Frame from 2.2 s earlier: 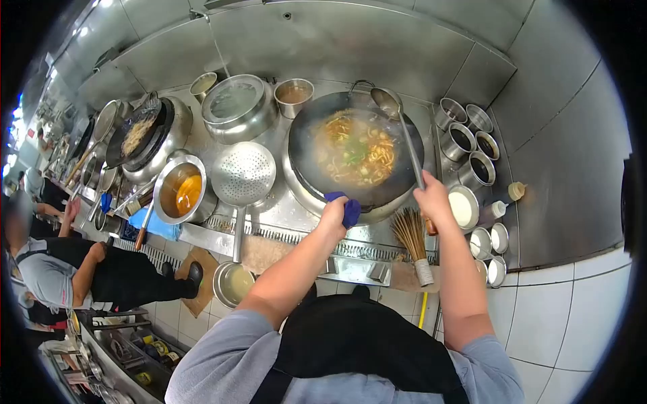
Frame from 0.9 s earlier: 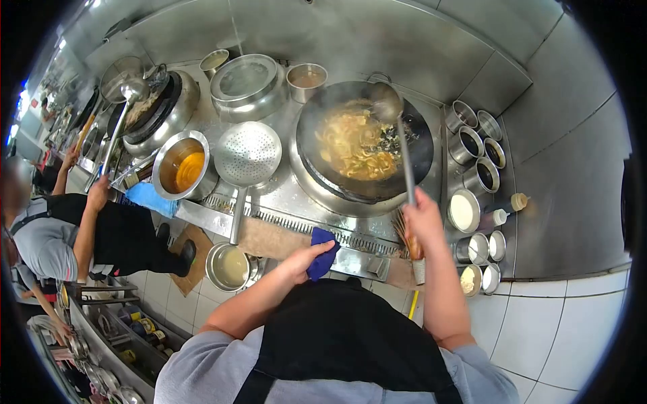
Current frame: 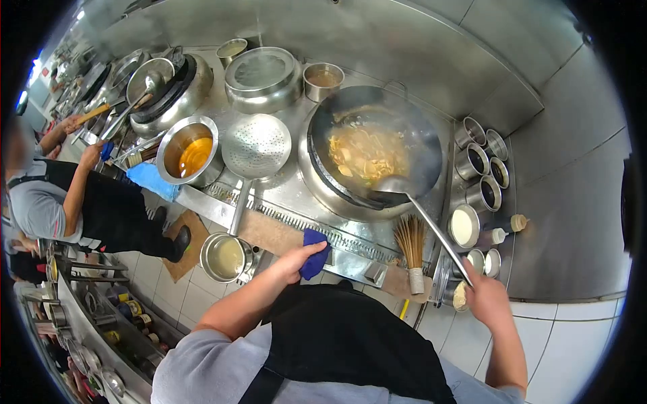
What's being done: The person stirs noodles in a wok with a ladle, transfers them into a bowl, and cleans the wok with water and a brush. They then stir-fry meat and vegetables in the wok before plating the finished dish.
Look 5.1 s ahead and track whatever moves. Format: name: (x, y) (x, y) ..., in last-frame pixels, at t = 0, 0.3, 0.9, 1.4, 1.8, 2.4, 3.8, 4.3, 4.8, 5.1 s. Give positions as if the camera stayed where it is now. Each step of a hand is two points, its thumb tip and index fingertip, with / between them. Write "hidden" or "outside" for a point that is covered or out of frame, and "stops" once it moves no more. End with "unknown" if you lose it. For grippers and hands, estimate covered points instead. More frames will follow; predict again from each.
steel ladle with wooden handle: (436, 230) (398, 184) (393, 164) (429, 174) (431, 161) (421, 195) (440, 221) (410, 200) stops
dark blue cloth: (314, 252) (323, 252) (313, 261) (305, 265) (304, 267) (310, 263) (315, 258) (285, 264) (234, 268) (217, 272)
left hand: (324, 242)/(326, 247) (333, 242)/(334, 246) (322, 254)/(324, 259) (314, 255)/(315, 259) (314, 254)/(314, 260) (319, 252)/(319, 258) (324, 247)/(325, 251) (293, 254)/(296, 257) (241, 259)/(244, 258) (225, 262)/(225, 261)
right hand: (468, 288)/(467, 258) (408, 233)/(415, 209) (395, 197)/(395, 188) (429, 220)/(437, 204) (431, 203)/(437, 185) (414, 237)/(420, 223) (475, 274)/(473, 245) (356, 297)/(354, 287) (350, 278)/(346, 277) (353, 273)/(348, 268)

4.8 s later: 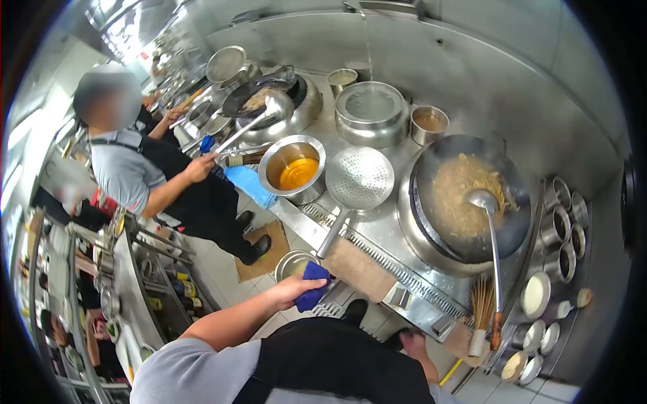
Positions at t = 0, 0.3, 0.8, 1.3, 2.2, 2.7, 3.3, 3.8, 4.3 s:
steel ladle with wooden handle: (495, 258) (495, 258) (495, 258) (523, 221) (490, 234) (483, 236) (487, 232) (494, 246) (486, 242)
dark blue cloth: (312, 286) (294, 285) (325, 280) (348, 287) (444, 259) (444, 253) (448, 256) stops
left hand: (323, 280)/(325, 280) (306, 278)/(306, 277) (334, 270)/(338, 273) (352, 274)/(359, 281) (445, 233)/(453, 250) (445, 230)/(450, 246) (450, 239)/(454, 250) (458, 244)/(459, 248) (459, 239)/(459, 252)
right hand: (414, 326)/(410, 324) (419, 322)/(416, 316) (424, 324)/(424, 325) (515, 252)/(524, 235) (490, 267)/(494, 249) (483, 263)/(484, 249) (489, 272)/(490, 257) (491, 282)/(497, 267) (485, 276)/(488, 272)

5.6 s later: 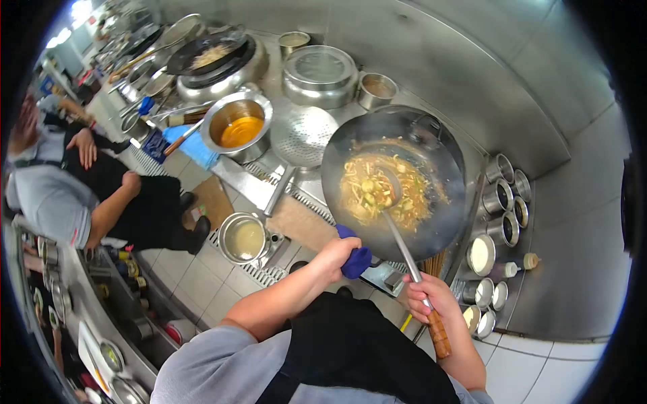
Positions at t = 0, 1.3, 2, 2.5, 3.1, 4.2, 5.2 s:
black wok: (394, 183) (196, 399) outside outside outside outside outside
steel ladle with wooden handle: (404, 250) outside outside outside outside outside outside
dark blue cloth: (354, 255) outside outside outside outside outside outside
left hand: (359, 243)/(359, 246) outside outside outside outside outside outside
right hand: (414, 284)/(408, 280) outside outside outside outside (178, 400)/(188, 392) (108, 361)/(117, 358)

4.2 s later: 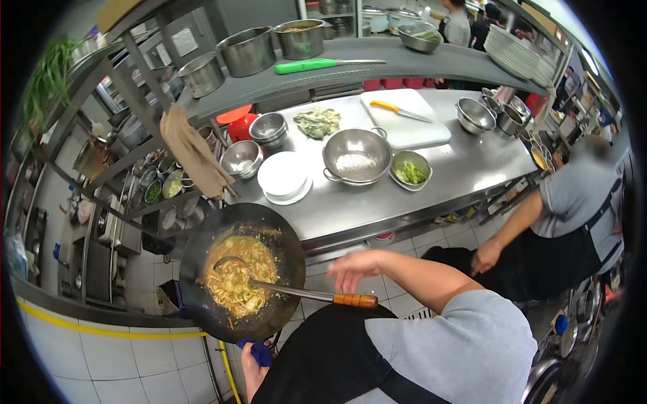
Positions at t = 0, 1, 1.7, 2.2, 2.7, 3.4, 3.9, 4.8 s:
black wok: (243, 273) (243, 271) (241, 271) (243, 269) (241, 273) (237, 289) (272, 262) (284, 252)
steel ladle with wooden handle: (288, 291) (290, 289) (288, 289) (290, 291) (290, 288) (267, 331) (333, 276) (380, 170)
dark blue cloth: (259, 351) (261, 353) (259, 352) (259, 353) (263, 353) (253, 364) (289, 346) (328, 328)
white bowl on a saucer: (284, 177) (284, 177) (284, 177) (295, 176) (316, 167) stops
left hand: (254, 341)/(259, 339) (259, 344)/(260, 339) (256, 344)/(260, 337) (256, 345)/(258, 339) (255, 341)/(262, 339) (247, 350)/(250, 350) (281, 335)/(283, 339) (314, 316)/(316, 319)
right hand: (331, 268)/(331, 277) (407, 166)/(402, 175) (335, 188)/(334, 190) (321, 184)/(320, 184) (330, 250)/(332, 260) (310, 360)/(299, 352) (388, 300)/(367, 296) (460, 181)/(428, 188)

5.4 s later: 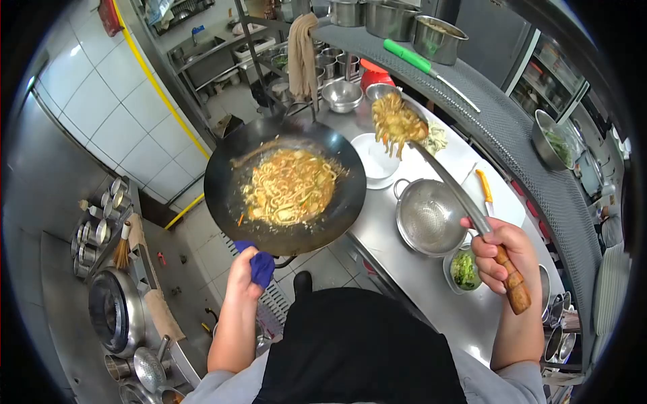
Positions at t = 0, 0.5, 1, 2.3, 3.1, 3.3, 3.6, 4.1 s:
black wok: (285, 186) (274, 191) (270, 184) (260, 173) (276, 162) (286, 157) (300, 150) (297, 161)
steel ladle with wooden handle: (451, 185) (435, 178) (411, 183) (327, 175) (316, 194) (356, 178) (419, 165) (443, 173)
dark blue cloth: (260, 266) (255, 275) (247, 261) (251, 246) (262, 241) (272, 238) (286, 232) (286, 242)
left hand: (260, 249)/(257, 254) (253, 257)/(250, 266) (247, 245)/(246, 249) (250, 232)/(249, 235) (259, 227)/(263, 229) (271, 222)/(268, 226) (283, 214)/(280, 219) (282, 227)/(284, 227)
right hand: (494, 234)/(470, 223) (465, 204)/(449, 205) (429, 214)/(427, 215) (369, 226)/(364, 198) (358, 223)/(339, 220) (404, 213)/(385, 208) (460, 199)/(439, 191) (473, 206)/(460, 198)

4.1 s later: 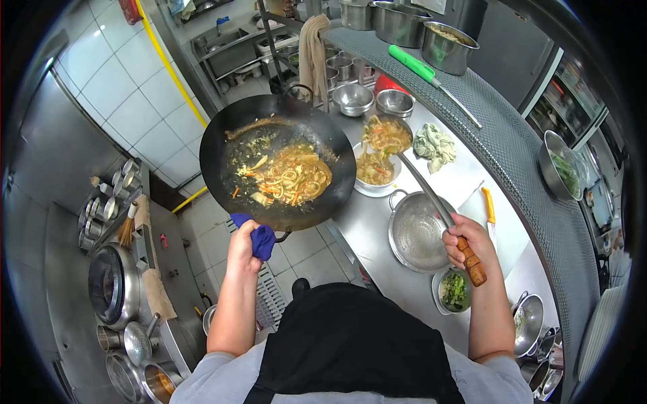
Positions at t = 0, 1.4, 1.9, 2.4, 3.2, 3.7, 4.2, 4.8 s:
black wok: (278, 163) (242, 162) (225, 160) (225, 155) (272, 159) (260, 159) (253, 161) (242, 156)
steel ladle with wooden handle: (425, 188) (276, 191) (297, 184) (279, 202) (308, 201) (415, 200) (411, 199) (306, 196)
dark blue cloth: (260, 238) (231, 226) (223, 225) (237, 219) (250, 231) (244, 226) (235, 228) (235, 224)
left hand: (258, 224)/(259, 224) (231, 214)/(231, 215) (221, 212)/(221, 216) (232, 206)/(234, 205) (248, 214)/(246, 218) (243, 212)/(244, 211) (234, 215)/(230, 219) (232, 207)/(233, 210)
right hand: (453, 228)/(441, 217) (307, 240)/(305, 211) (320, 230)/(321, 204) (291, 243)/(299, 232) (342, 243)/(331, 233) (451, 250)/(433, 228) (424, 256)/(433, 228) (327, 243)/(328, 215)

